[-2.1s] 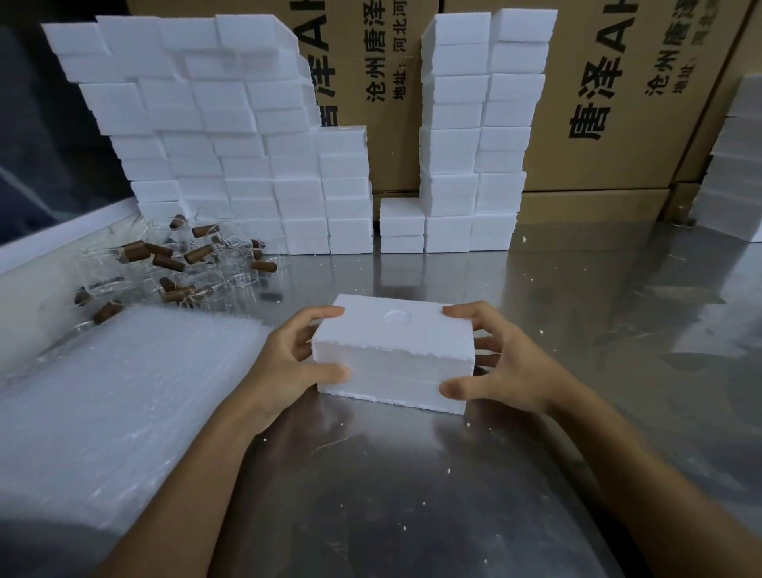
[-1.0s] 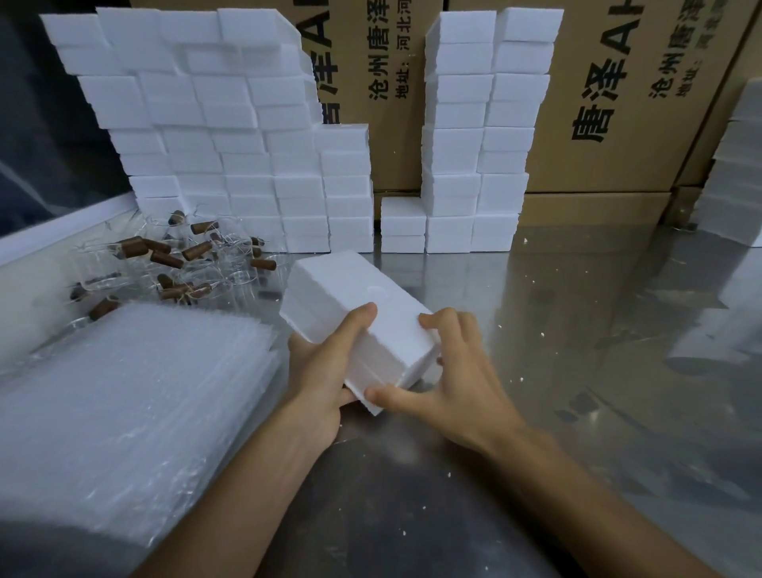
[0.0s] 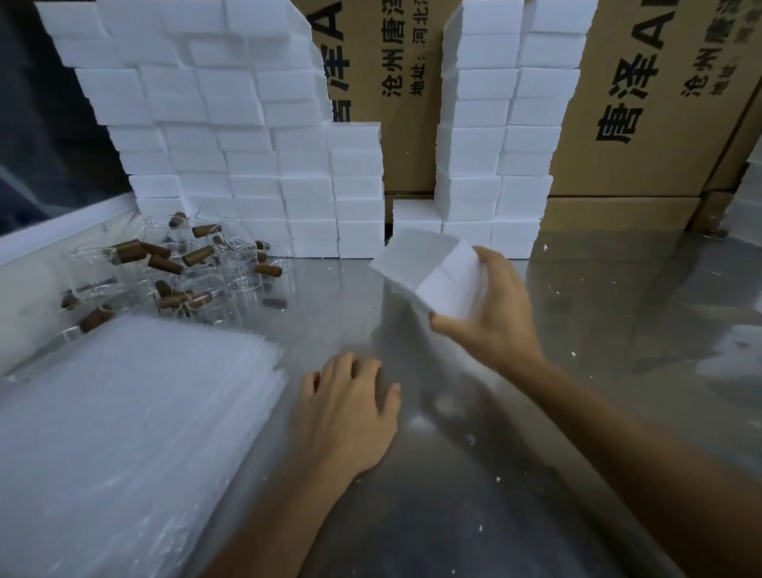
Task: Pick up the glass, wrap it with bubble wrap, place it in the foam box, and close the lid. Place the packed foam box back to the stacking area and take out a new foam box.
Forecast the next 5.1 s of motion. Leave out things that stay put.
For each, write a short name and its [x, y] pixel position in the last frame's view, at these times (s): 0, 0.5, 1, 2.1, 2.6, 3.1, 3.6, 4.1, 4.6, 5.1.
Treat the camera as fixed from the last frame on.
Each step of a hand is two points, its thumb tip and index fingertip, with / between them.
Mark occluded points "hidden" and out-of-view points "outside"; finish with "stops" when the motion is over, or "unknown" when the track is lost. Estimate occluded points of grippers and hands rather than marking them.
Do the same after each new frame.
closed white foam box: [431, 272] [423, 204] [417, 203] [418, 192] stops
white foam box lid: [355, 136] [355, 136] [355, 136] [355, 136] [346, 137] [344, 120] [344, 129] [374, 131] [404, 273] [397, 334]
white foam box base with cavities: [356, 164] [356, 164] [356, 164] [356, 164] [343, 162] [337, 147] [341, 153] [372, 163] [392, 314] [407, 390]
left hand: [395, 382]/[381, 365] [395, 395]/[377, 392] [400, 398]/[382, 395] [400, 401]/[384, 395] [400, 400]/[382, 394] [402, 396]/[382, 392] [404, 399]/[384, 393] [399, 393]/[383, 389] [361, 349]/[322, 315] [329, 335]/[331, 329]
right hand: [432, 320]/[466, 254] [418, 245]/[428, 183] [430, 235]/[425, 190] [369, 189]/[377, 128] [353, 165]/[365, 119] [356, 159]/[356, 102] [371, 166]/[365, 122] [384, 190]/[399, 129] [436, 343]/[458, 268] [457, 390]/[470, 307]

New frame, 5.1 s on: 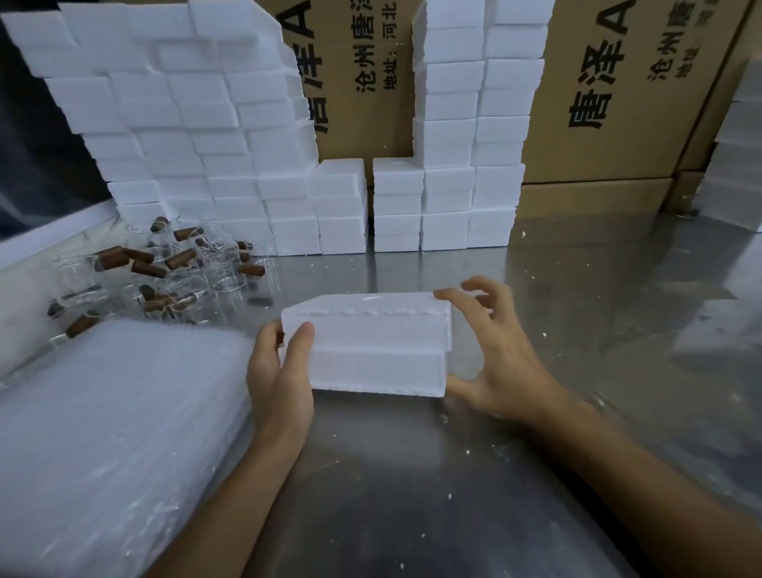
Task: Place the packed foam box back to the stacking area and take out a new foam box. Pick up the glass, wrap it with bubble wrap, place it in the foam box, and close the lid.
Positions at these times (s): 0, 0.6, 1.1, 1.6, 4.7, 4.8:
white foam box lid: [367, 322] [373, 289] [381, 297] [381, 329] [376, 344] [376, 344]
white foam box base with cavities: [375, 372] [388, 359] [394, 410] stops
glass cup with brown wooden handle: hidden hidden hidden hidden [297, 259] [331, 275]
left hand: [304, 326]/[308, 321] [315, 322]/[315, 346] [327, 332]/[336, 328] [320, 316]/[295, 371] [360, 330]/[354, 327] [358, 329]/[353, 328]
right hand: [429, 371]/[438, 293] [478, 352]/[445, 281] [451, 323]/[443, 277] [441, 321]/[420, 332] [279, 249]/[327, 269] [314, 261]/[356, 286]

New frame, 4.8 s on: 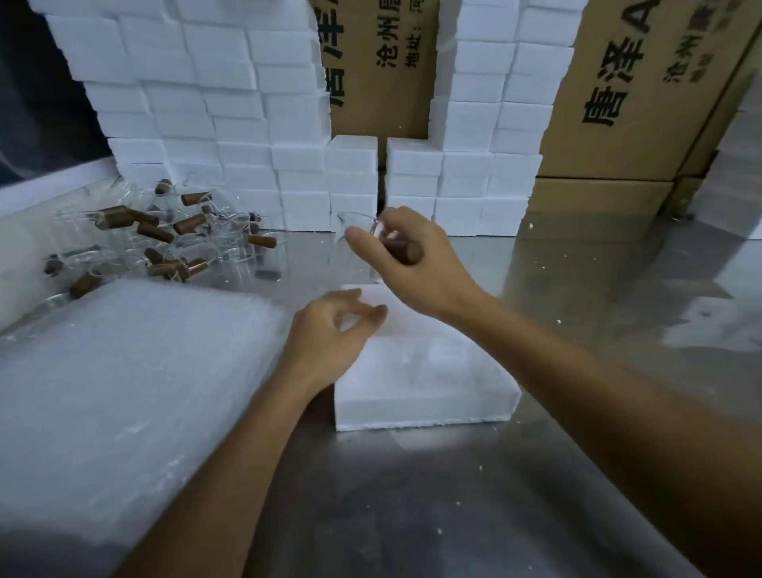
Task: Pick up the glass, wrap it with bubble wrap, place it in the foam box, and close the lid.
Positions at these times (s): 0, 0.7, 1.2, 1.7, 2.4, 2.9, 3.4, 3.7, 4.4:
glass cup with brown wooden handle: [367, 244] [425, 314] [441, 294] [457, 294] [464, 295] [478, 288] [485, 274] [478, 278] [487, 273]
bubble wrap sheet: [131, 399] [131, 399] [131, 399] [131, 399] [108, 385] [289, 292] [293, 293] [298, 283] [372, 302]
left hand: [384, 303]/[376, 302] [440, 353]/[419, 270] [441, 335]/[414, 250] [309, 273]/[308, 255] [214, 318]/[204, 306] [364, 287]/[363, 312] [311, 285]/[323, 288] [308, 298]/[323, 269] [315, 306]/[343, 261]
right hand: [352, 228]/[391, 257] [433, 358]/[443, 275] [441, 332]/[467, 250] [456, 331]/[486, 275] [457, 331]/[487, 290] [446, 334]/[498, 312] [466, 305]/[492, 310] [459, 306]/[485, 315] [472, 298]/[486, 311]

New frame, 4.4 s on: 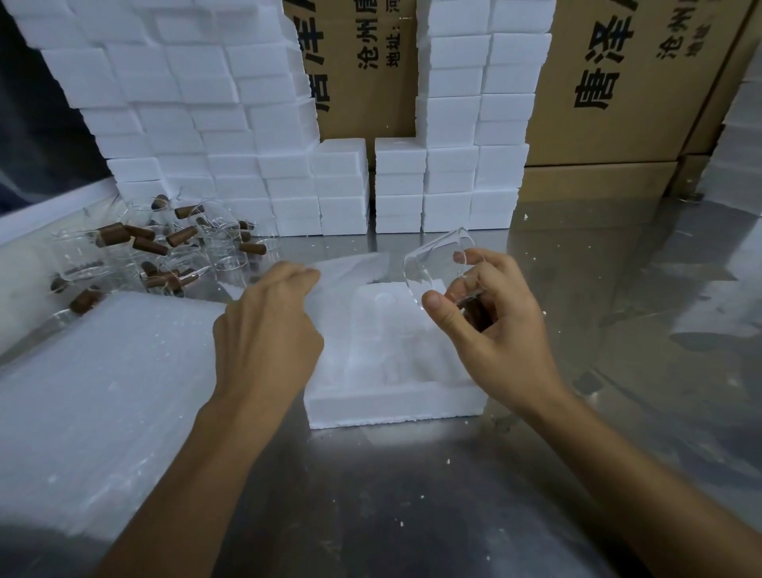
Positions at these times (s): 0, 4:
glass cup with brown wooden handle: [442, 269] [343, 318]
bubble wrap sheet: [327, 304] [391, 310]
left hand: [285, 310]/[312, 265] [358, 284]/[352, 268]
right hand: [426, 295]/[445, 307] [417, 295]/[416, 278]

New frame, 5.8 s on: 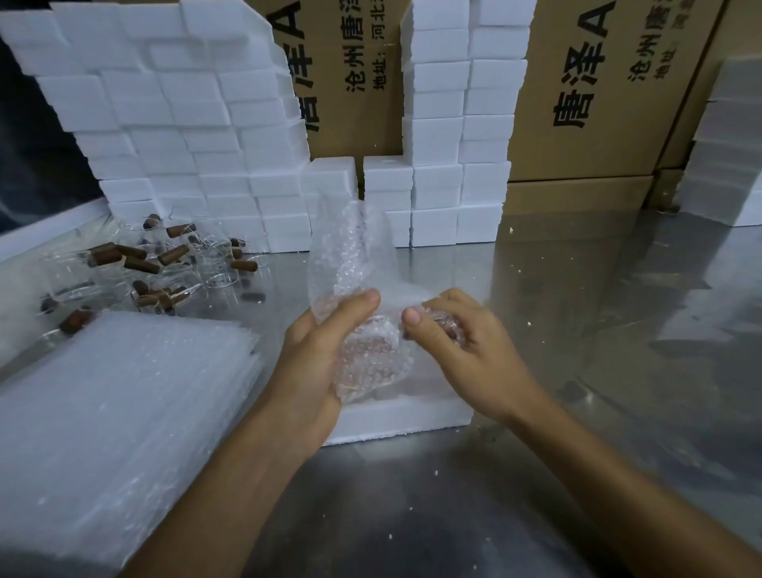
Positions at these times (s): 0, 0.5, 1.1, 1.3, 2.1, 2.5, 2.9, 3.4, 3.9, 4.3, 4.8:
glass cup with brown wooden handle: [379, 349] [399, 343] [411, 347] [415, 346] [376, 313] [388, 341] [370, 338] [387, 343] [379, 370] [396, 352] [382, 334]
bubble wrap sheet: [367, 310] [391, 328] [405, 341] [413, 340] [385, 306] [400, 321] [368, 326] [389, 341] [381, 368] [403, 355] [392, 331]
left hand: [379, 299]/[386, 290] [399, 310]/[410, 296] [388, 338]/[368, 319] [409, 324]/[407, 352] [396, 302]/[366, 280] [407, 358]/[412, 322] [420, 356]/[360, 305] [434, 373]/[395, 307] [406, 346]/[375, 308] [364, 330]/[392, 315] [368, 329]/[381, 299]
right hand: [409, 311]/[395, 325] [434, 284]/[460, 335] [439, 283]/[443, 325] [448, 278]/[455, 323] [433, 269]/[407, 287] [428, 302]/[413, 292] [391, 332]/[368, 340] [370, 353]/[402, 374] [357, 407]/[375, 376] [392, 355]/[391, 336] [400, 322]/[383, 314]

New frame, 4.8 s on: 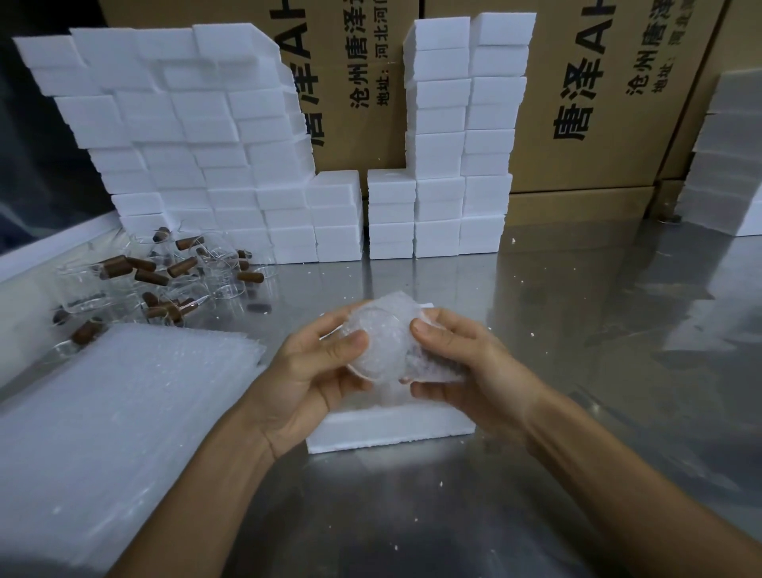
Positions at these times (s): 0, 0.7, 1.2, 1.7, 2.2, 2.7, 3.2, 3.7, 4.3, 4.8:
white foam box base with cavities: [388, 420] [388, 420] [388, 420] [388, 420] [388, 420] [388, 420] [388, 420] [388, 420] [395, 399] [397, 392]
glass cup with brown wooden handle: [387, 346] [405, 350] [403, 341] [394, 319] [387, 322] [355, 358] [357, 366] [359, 370] [366, 364] [368, 365]
bubble wrap sheet: [396, 343] [410, 350] [411, 341] [401, 318] [393, 321] [361, 355] [362, 364] [363, 369] [371, 363] [372, 364]
left hand: [374, 342]/[385, 311] [396, 379]/[391, 313] [400, 371]/[385, 299] [388, 347]/[371, 313] [387, 362]/[367, 295] [369, 392]/[360, 327] [371, 397]/[365, 328] [375, 394]/[365, 336] [384, 388]/[365, 325] [386, 380]/[371, 326]
right hand: [405, 334]/[387, 326] [411, 390]/[413, 331] [410, 373]/[416, 307] [407, 347]/[423, 292] [445, 303]/[442, 305] [404, 342]/[403, 326] [402, 351]/[402, 340] [410, 361]/[408, 352] [422, 357]/[414, 346] [424, 361]/[417, 351]

